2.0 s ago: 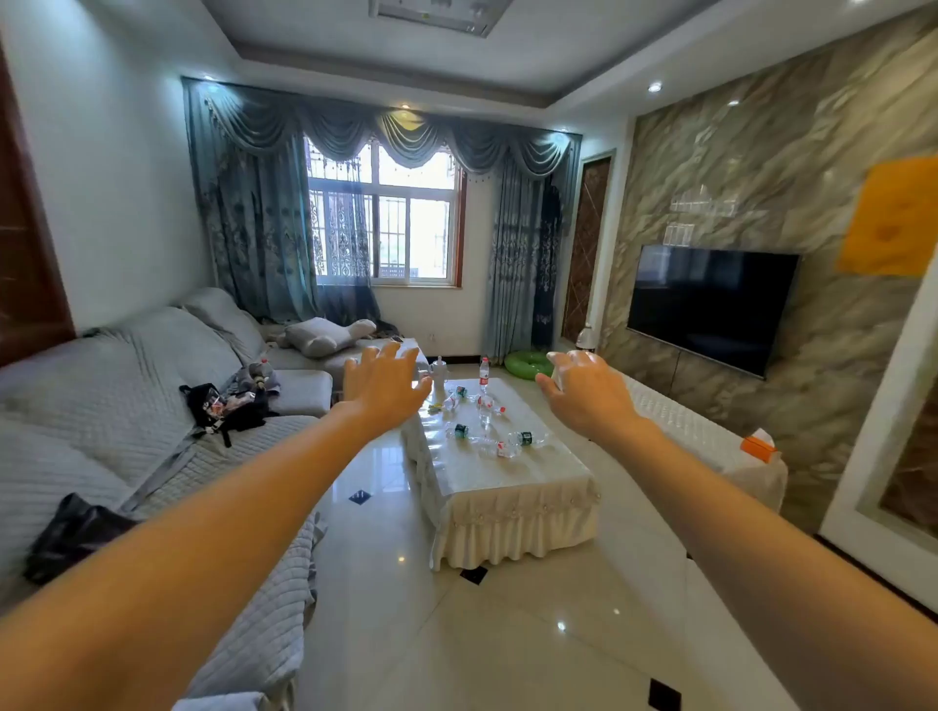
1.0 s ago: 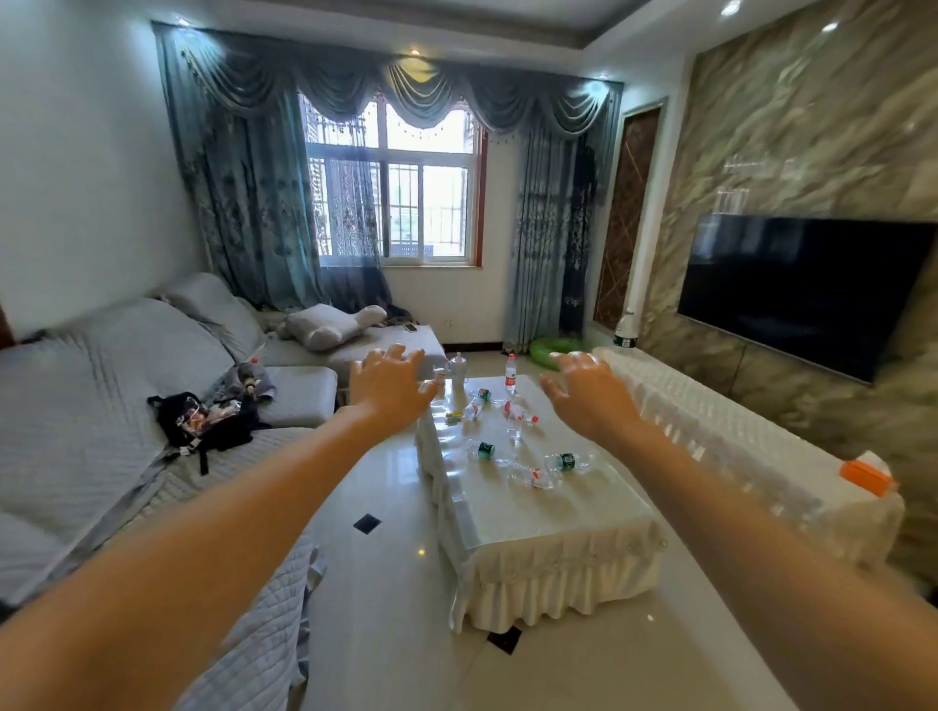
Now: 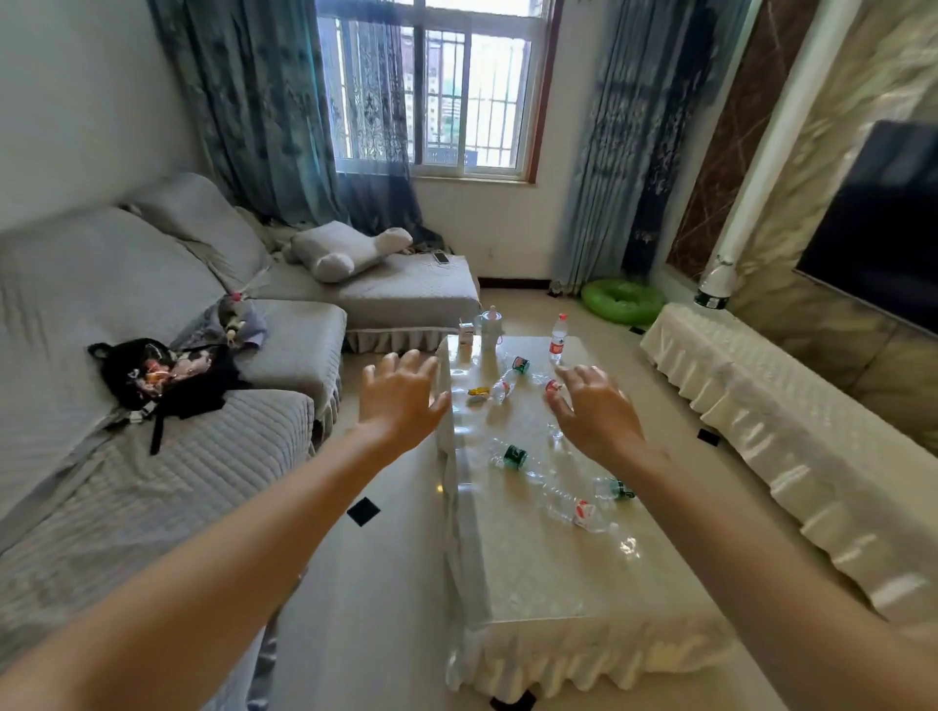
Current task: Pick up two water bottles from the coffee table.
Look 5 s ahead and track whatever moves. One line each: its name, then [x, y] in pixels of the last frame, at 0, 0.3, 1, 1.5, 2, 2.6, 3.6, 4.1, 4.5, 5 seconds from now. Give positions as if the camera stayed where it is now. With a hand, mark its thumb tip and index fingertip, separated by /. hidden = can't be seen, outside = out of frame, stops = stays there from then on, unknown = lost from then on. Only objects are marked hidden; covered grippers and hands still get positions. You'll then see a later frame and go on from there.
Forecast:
green-label water bottle with white cap: [516, 459] [516, 459] [516, 459] [516, 459] [516, 459] [513, 457] [500, 427] [495, 411] [469, 360] [405, 326]
white-capped bottle with red and white label: [575, 510] [575, 510] [575, 510] [575, 510] [575, 510] [570, 509] [541, 448] [537, 427] [526, 372] [480, 339]
left hand: [447, 388]/[434, 353] [434, 365]/[429, 337] [489, 381]/[491, 366] [529, 410]/[536, 400] [536, 455]/[548, 448] [524, 476]/[540, 468] [500, 436]/[507, 421] [497, 422]/[500, 404] [477, 369]/[474, 351] [412, 334]/[405, 313]
right hand: [550, 386]/[560, 363] [519, 370]/[529, 354] [554, 392]/[568, 398] [581, 441]/[593, 443] [575, 493]/[590, 489] [581, 528]/[597, 513] [532, 459]/[547, 444] [530, 438]/[544, 421] [517, 382]/[534, 364] [470, 346]/[486, 332]

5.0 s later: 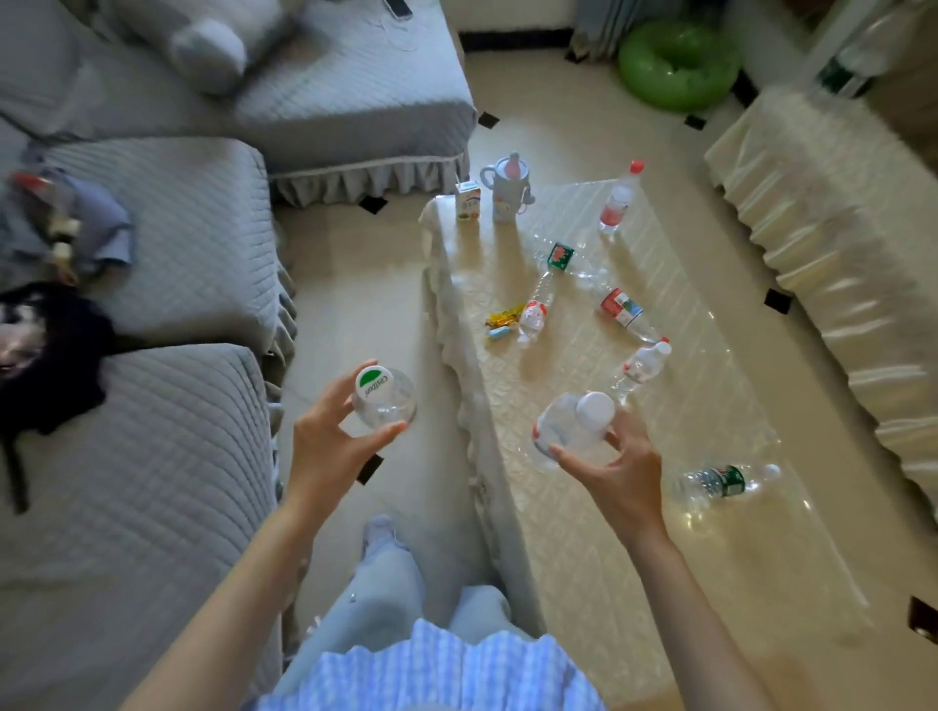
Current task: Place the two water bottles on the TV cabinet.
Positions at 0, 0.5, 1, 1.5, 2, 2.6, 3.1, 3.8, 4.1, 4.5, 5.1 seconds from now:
green-label water bottle with white cap: [383, 396] [262, 273] [268, 119] [279, 1] outside outside outside outside outside outside outside
white-capped bottle with red and white label: [572, 424] [418, 289] [381, 111] outside outside outside outside outside outside outside outside
left hand: [406, 427]/[377, 364] [280, 298]/[253, 242] [284, 135]/[260, 85] [294, 13]/outside outside outside outside outside outside outside outside
right hand: [548, 444]/[584, 406] [399, 305]/[433, 264] [368, 125]/[389, 85] [364, 20]/outside outside outside outside outside outside outside outside

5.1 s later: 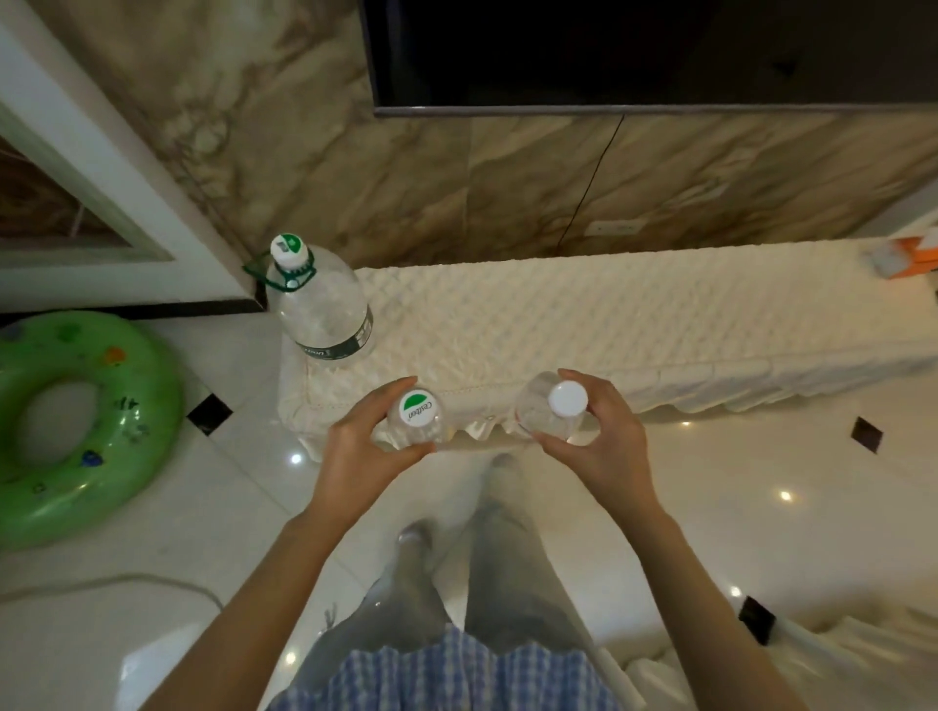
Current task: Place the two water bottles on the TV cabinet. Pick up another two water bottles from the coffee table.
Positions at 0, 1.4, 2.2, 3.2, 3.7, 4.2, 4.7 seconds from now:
green-label water bottle with white cap: [418, 413] [443, 294] [437, 301] [440, 305] [440, 305] [440, 305] hidden
white-capped bottle with red and white label: [551, 406] [496, 273] [500, 280] [524, 280] [541, 280] hidden hidden
left hand: [436, 448]/[413, 383] [456, 301]/[441, 272] [447, 314]/[426, 280] [412, 323]/[388, 306] [489, 490]/[458, 508] [706, 710]/outside outside
right hand: [533, 433]/[559, 376] [494, 291]/[493, 257] [500, 297]/[503, 266] [485, 263]/[476, 250] [475, 382]/[449, 378] [603, 602]/[573, 612] outside

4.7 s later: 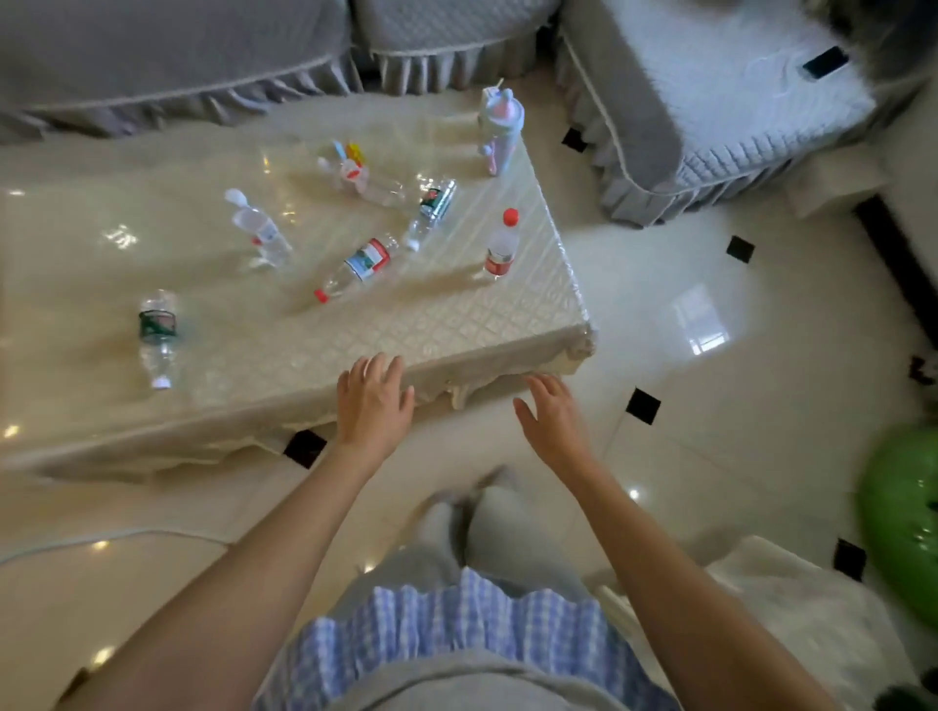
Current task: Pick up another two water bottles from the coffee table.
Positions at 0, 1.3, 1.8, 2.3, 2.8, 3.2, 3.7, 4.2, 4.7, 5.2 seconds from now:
green-label water bottle with white cap: [158, 331] [158, 331] [155, 335] [140, 306] [143, 253] [146, 249] [104, 198] [102, 195] [233, 419] outside
white-capped bottle with red and white label: [261, 230] [261, 230] [261, 230] [266, 240] [276, 237] [274, 238] [245, 210] [271, 262] [352, 569] outside
left hand: [405, 396]/[393, 370] [123, 342]/[94, 341] [170, 363]/[128, 369] [145, 337]/[118, 331] [153, 245]/[128, 233] [161, 246]/[132, 232] [123, 201]/[88, 167] [114, 224]/[97, 154] [224, 471]/[251, 411] outside
right hand: [519, 402]/[528, 378] [212, 234]/[204, 204] [212, 221]/[216, 194] [229, 228]/[222, 205] [231, 233]/[240, 200] [229, 232]/[240, 199] [188, 210]/[191, 154] [190, 260]/[222, 203] [277, 559]/[346, 557] outside

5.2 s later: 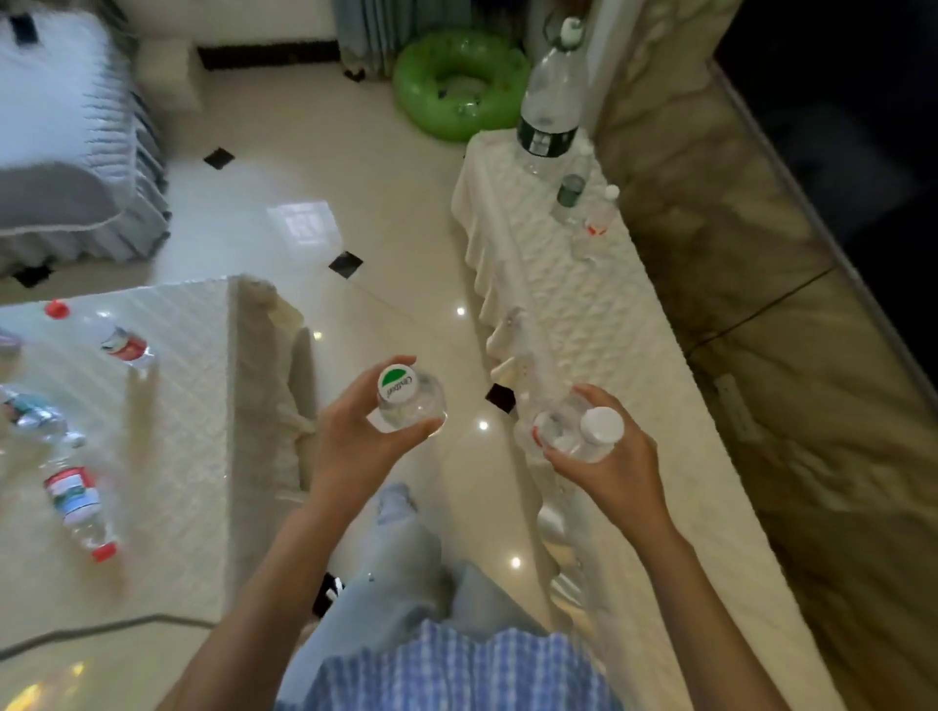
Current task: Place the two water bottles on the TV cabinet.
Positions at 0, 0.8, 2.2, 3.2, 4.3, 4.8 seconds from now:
green-label water bottle with white cap: [407, 396] [558, 262] [628, 300] stops
white-capped bottle with red and white label: [572, 428] [661, 370] [659, 341] stops
left hand: [442, 427]/[417, 365] [573, 285]/[584, 242] [635, 305]/[645, 284] [631, 259]/[645, 235] [553, 221]/[538, 199] [371, 306]/[343, 293]
right hand: [534, 446]/[570, 390] [639, 350]/[689, 344] [644, 331]/[678, 330] [680, 301]/[704, 308] [638, 219]/[638, 212] [461, 260]/[458, 249]

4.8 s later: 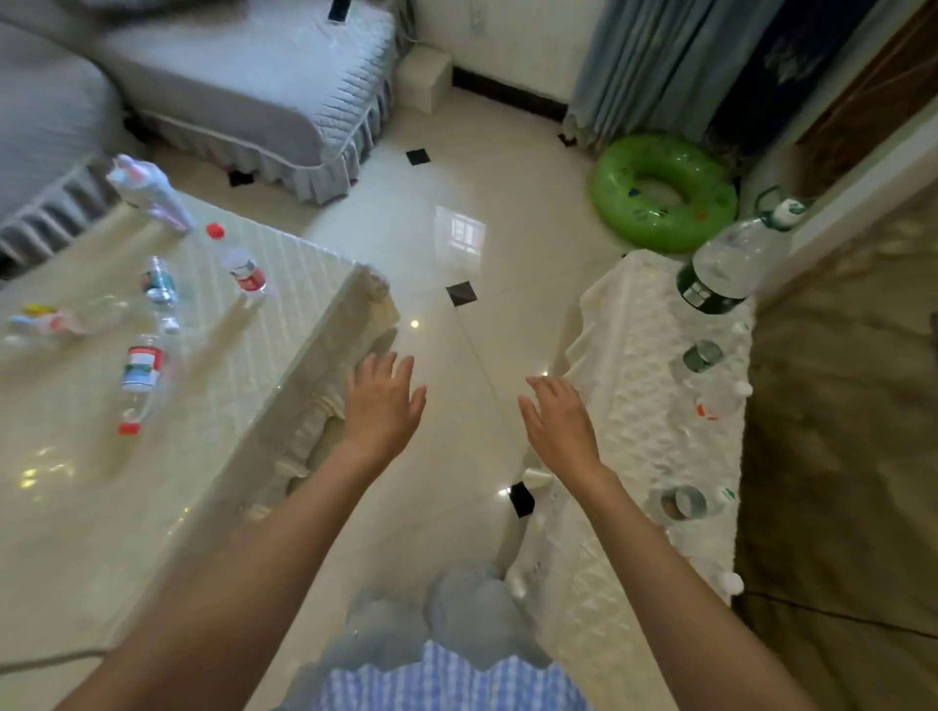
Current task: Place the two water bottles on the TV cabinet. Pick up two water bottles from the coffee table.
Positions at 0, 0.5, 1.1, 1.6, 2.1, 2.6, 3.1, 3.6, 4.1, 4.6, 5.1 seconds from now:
red-capped bottle with red and blue picture label: [141, 375] [141, 375] [141, 375] [141, 375] [141, 375] [141, 375] [150, 381] [109, 362] [147, 375] [140, 371] [96, 325]
white-capped bottle with red and white label: [70, 320] [70, 320] [70, 320] [70, 320] [70, 320] [70, 320] [70, 320] [36, 330] [76, 283] [79, 280] [99, 276]
left hand: [420, 389]/[405, 362] [175, 453]/[155, 429] [77, 418]/[50, 402] [57, 397]/[26, 392] [12, 387]/outside [90, 388]/[58, 404] [161, 409]/[125, 417] [108, 383]/[83, 393] [165, 377]/[122, 395] [152, 396]/[122, 403] [94, 314]/[69, 320]
right hand: [526, 397]/[532, 381] [318, 407]/[329, 385] [212, 336]/[212, 317] [139, 292]/[138, 280] [58, 292]/[60, 284] [68, 313]/[61, 310] [52, 337]/[24, 324] [39, 336]/[10, 321] [69, 293]/[49, 270] [71, 294]/[58, 266] [87, 287]/[74, 260]

